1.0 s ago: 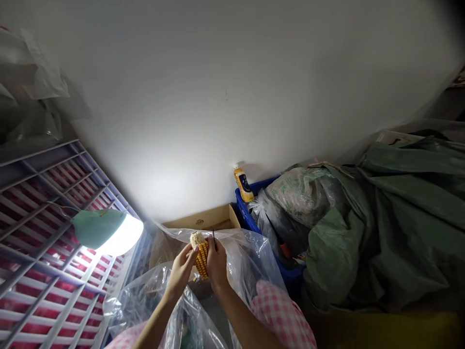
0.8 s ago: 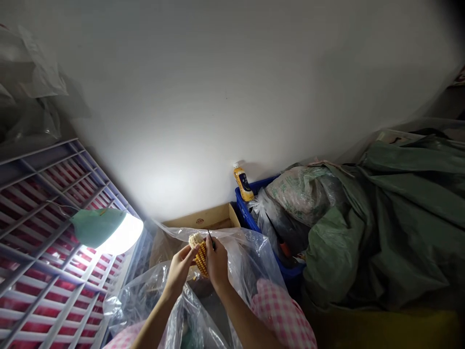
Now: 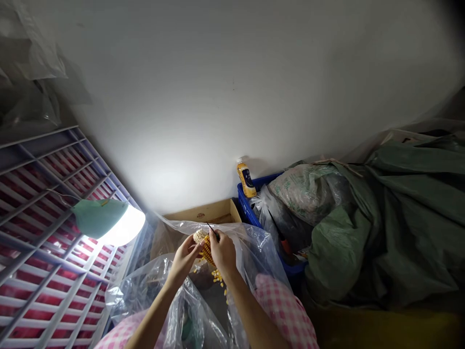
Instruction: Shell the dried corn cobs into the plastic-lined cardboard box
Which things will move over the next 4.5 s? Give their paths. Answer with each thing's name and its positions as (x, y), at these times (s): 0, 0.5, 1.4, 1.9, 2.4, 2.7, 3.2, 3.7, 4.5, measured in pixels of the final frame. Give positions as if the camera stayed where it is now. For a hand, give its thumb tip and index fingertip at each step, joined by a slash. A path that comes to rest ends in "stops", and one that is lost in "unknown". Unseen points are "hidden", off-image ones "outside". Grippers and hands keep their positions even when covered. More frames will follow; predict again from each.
partly shelled yellow corn cob: (206, 246) (205, 249) (205, 247) (205, 240) (196, 238) (194, 239) (200, 245) (195, 246) hidden
thin dark metal pick tool: (214, 232) (212, 233) (215, 232) (220, 230) (213, 243) (213, 248) (214, 253) (205, 255) (210, 254)
left hand: (204, 242)/(206, 235) (199, 236)/(204, 239) (177, 231)/(180, 240) (209, 244)/(212, 241) (200, 239)/(204, 238) (184, 233)/(200, 234) (188, 236)/(204, 245) (182, 239)/(200, 245) unknown
right hand: (212, 231)/(209, 233) (211, 232)/(209, 237) (213, 229)/(210, 235) (216, 226)/(209, 232) (210, 241)/(207, 248) (208, 246)/(206, 252) (210, 251)/(209, 262) (204, 254)/(205, 261) (209, 254)/(208, 263)

